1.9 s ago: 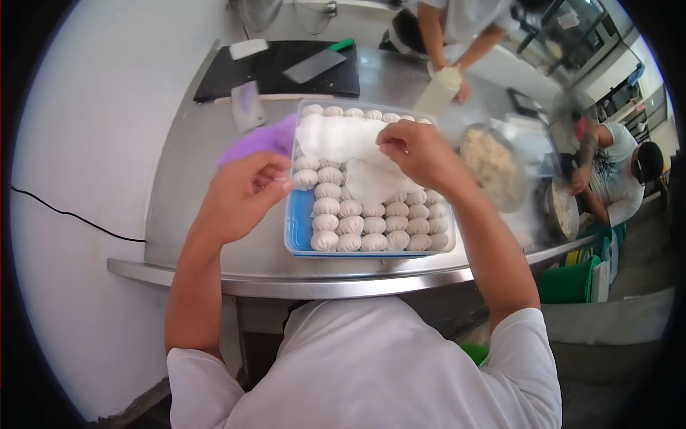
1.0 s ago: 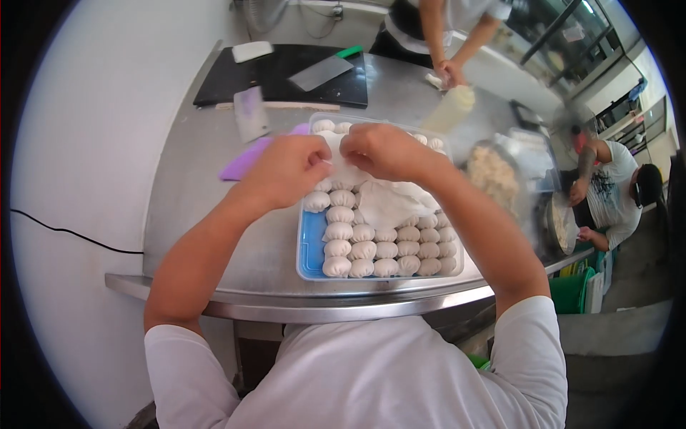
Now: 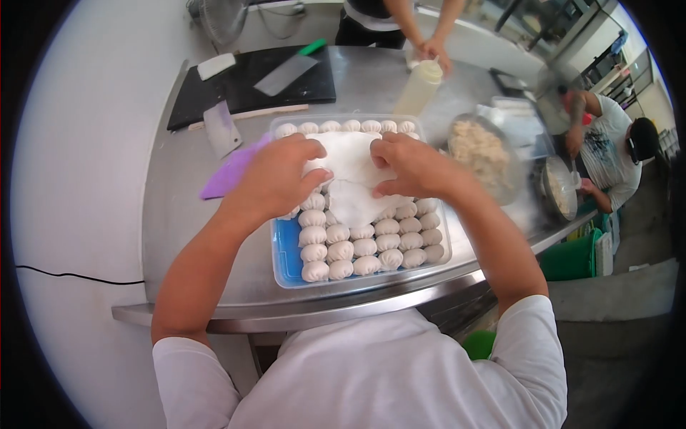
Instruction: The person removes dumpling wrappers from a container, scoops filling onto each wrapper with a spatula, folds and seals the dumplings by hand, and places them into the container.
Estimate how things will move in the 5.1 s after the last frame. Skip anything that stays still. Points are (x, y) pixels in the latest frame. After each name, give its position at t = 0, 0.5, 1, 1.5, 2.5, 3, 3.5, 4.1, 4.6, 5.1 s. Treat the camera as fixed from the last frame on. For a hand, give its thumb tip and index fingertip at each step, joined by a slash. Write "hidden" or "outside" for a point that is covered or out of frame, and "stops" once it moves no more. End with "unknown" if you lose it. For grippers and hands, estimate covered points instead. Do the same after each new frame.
stack of white dumpling wrappers: (359, 202) (371, 192) (366, 188) (359, 190) (442, 189) (400, 180) (395, 185) (402, 188) (362, 180) (368, 189)
round white dumpling wrapper: hidden hidden hidden hidden hidden hidden hidden (432, 205) (496, 203) (546, 213)
flat metal filling spatula: hidden hidden (453, 161) (453, 161) (453, 161) (453, 161) (453, 161) (453, 161) (453, 161) (471, 175)
left hand: (326, 173)/(320, 154) (376, 147)/(368, 138) (374, 129)/(371, 116) (367, 122)/(365, 112) (404, 178)/(431, 169) (396, 178)/(405, 158) (395, 190)/(403, 184) (397, 176)/(408, 155) (358, 155)/(360, 132) (458, 170)/(465, 161)
right hand: (383, 185)/(385, 162) (402, 149)/(401, 145) (380, 166)/(375, 154) (368, 171)/(357, 161) (469, 169)/(465, 166) (439, 158)/(434, 161) (417, 196)/(415, 190) (439, 193)/(429, 184) (516, 197)/(500, 181) (558, 205)/(548, 200)

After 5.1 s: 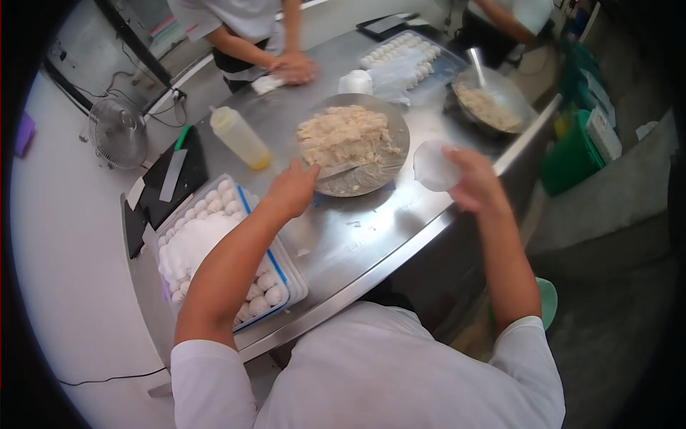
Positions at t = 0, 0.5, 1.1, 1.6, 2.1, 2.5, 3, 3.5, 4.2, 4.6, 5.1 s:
round white dumpling wrapper: (435, 165) (436, 157) (422, 170) (414, 169) (413, 170) (413, 169) (417, 167) (366, 168) (235, 289) (186, 342) (168, 374)
flat metal filling spatula: (332, 172) (361, 159) (352, 165) (386, 163) (399, 167) (387, 167) (354, 172) (292, 185) stops
left hand: (300, 184)/(309, 167) (343, 161)/(358, 150) (341, 175)/(351, 164) (351, 182)/(370, 165) (364, 182)/(381, 168) (347, 192)/(367, 177) (331, 189)/(341, 176) (355, 159)/(363, 160) (260, 293)/(237, 264) (191, 349)/(182, 327) (183, 379)/(164, 363)
right hand: (447, 143)/(432, 145) (448, 139)/(430, 142) (425, 146)/(415, 152) (420, 144)/(409, 152) (422, 141)/(407, 151) (420, 142)/(404, 150) (422, 145)/(410, 150) (370, 162)/(364, 154) (261, 294)/(236, 245) (208, 342)/(196, 319) (173, 371)/(166, 363)

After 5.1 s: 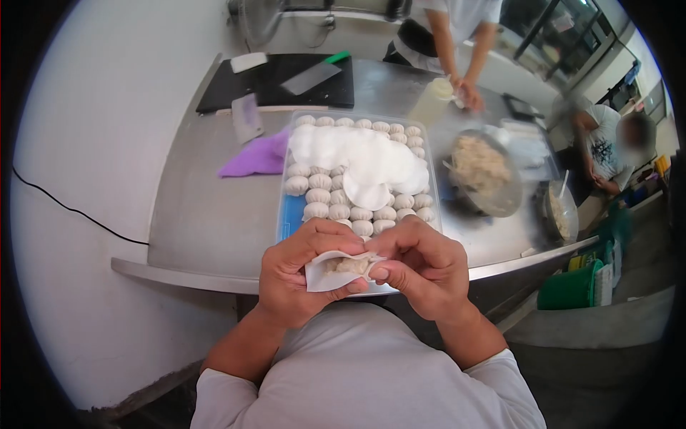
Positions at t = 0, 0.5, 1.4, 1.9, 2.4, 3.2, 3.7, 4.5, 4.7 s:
round white dumpling wrapper: (341, 269) (289, 259) (293, 252) (363, 239) (389, 222) (373, 226) (360, 241) (357, 218) (354, 218)
left hand: (367, 284)/(361, 251) (309, 272)/(300, 244) (302, 258)/(294, 237) (372, 247)/(363, 227) (397, 231)/(381, 210) (371, 226)/(359, 218) (357, 236)/(353, 225) (360, 224)/(360, 198) (357, 221)/(355, 196)
right hand: (380, 267)/(376, 251) (318, 270)/(317, 256) (321, 258)/(319, 246) (387, 245)/(388, 233) (409, 228)/(413, 212) (388, 230)/(392, 215) (374, 244)/(374, 233) (366, 205)/(370, 220) (368, 204)/(370, 219)

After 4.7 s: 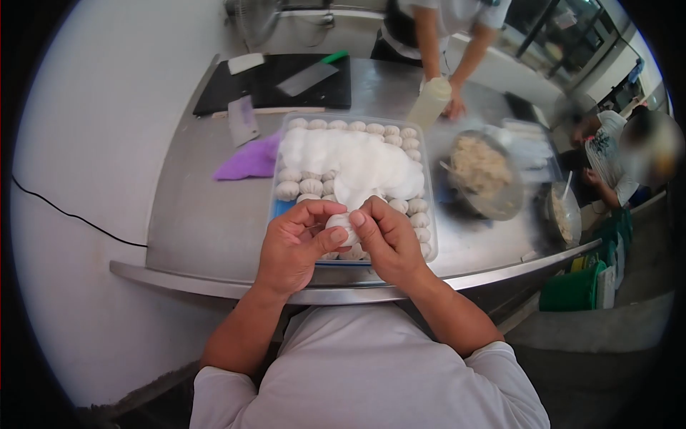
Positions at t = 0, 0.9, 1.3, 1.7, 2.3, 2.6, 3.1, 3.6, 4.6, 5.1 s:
round white dumpling wrapper: (341, 228) (273, 193) (280, 204) (290, 202) stops
left hand: (343, 232)/(342, 205) (274, 199)/(266, 176) (279, 209)/(278, 183) (285, 208)/(291, 189) (286, 199)/(275, 168) (276, 166)/(267, 152) (263, 160)/(256, 155) (269, 168)/(265, 162) (274, 172)/(271, 166) (275, 173)/(270, 167)
right hand: (355, 214)/(358, 229) (326, 169)/(330, 184) (307, 199)/(309, 193) (317, 193)/(321, 189) (331, 247)/(322, 241) (331, 249)/(323, 248) (338, 196)/(334, 191) (358, 183)/(363, 176) (361, 166)/(363, 162) (369, 151)/(372, 149)

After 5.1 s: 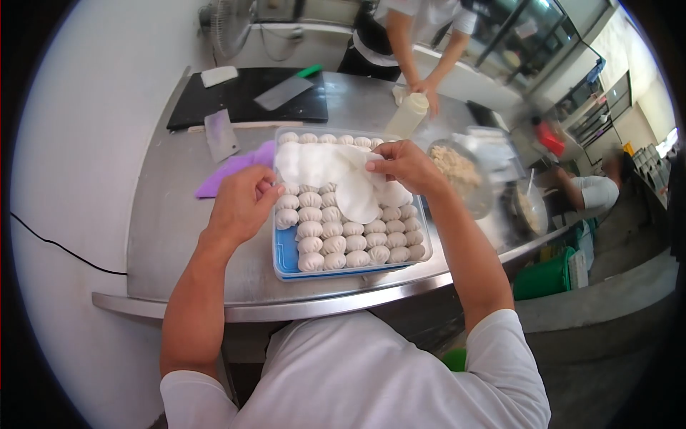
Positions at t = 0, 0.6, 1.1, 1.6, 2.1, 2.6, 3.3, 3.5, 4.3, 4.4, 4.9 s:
round white dumpling wrapper: hidden hidden hidden hidden hidden (370, 171) (412, 147) (424, 155) (497, 214) (504, 217) (507, 220)
flat metal filling spatula: (431, 182) (431, 182) (431, 182) (431, 182) (431, 182) (431, 182) (431, 182) (431, 182) (431, 182) (436, 193) (450, 197)
left hand: (278, 187)/(271, 181) (347, 169)/(350, 154) (352, 163)/(350, 157) (360, 165)/(349, 154) (356, 166)/(350, 155) (351, 167)/(346, 155) (352, 167)/(344, 152) (371, 155)/(360, 135) (425, 185)/(432, 175) (433, 193)/(438, 186) (457, 193)/(459, 192)
right hand: (367, 163)/(366, 161) (362, 165)/(364, 170) (366, 162)/(366, 169) (367, 162)/(364, 168) (369, 164)/(364, 168) (371, 163)/(365, 165) (429, 130)/(423, 127) (438, 135)/(432, 132) (512, 205)/(498, 202) (517, 209)/(505, 206) (517, 212)/(506, 210)

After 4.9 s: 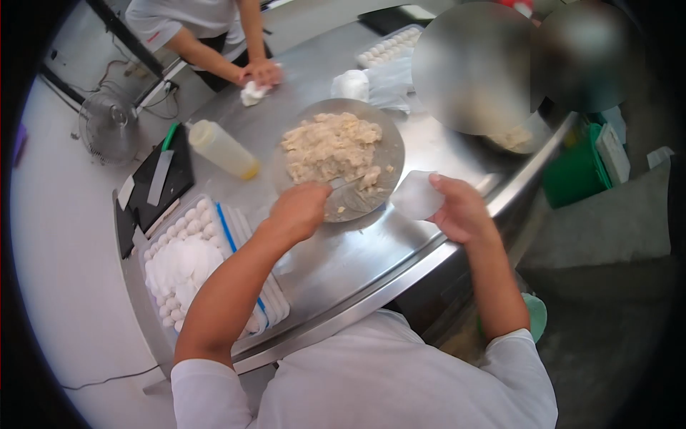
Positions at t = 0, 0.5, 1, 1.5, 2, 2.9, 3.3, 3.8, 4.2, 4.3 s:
round white dumpling wrapper: (417, 195) (415, 201) (411, 207) (402, 206) stops
flat metal filling spatula: (338, 184) (335, 190) (332, 186) (347, 200) (349, 202) (339, 191) (359, 209) (375, 213) (355, 201) (360, 205)
left hand: (310, 199)/(327, 186) (310, 210)/(325, 199) (305, 206)/(317, 196) (313, 213)/(329, 202) (314, 216)/(326, 205) (317, 205)/(325, 193) (330, 230)/(340, 217) (341, 249)/(353, 231) (319, 213)/(332, 202) (325, 223)/(340, 210)
right hand: (433, 174)/(414, 175) (424, 177)/(410, 182) (412, 182)/(404, 187) (400, 181)/(392, 185) stops

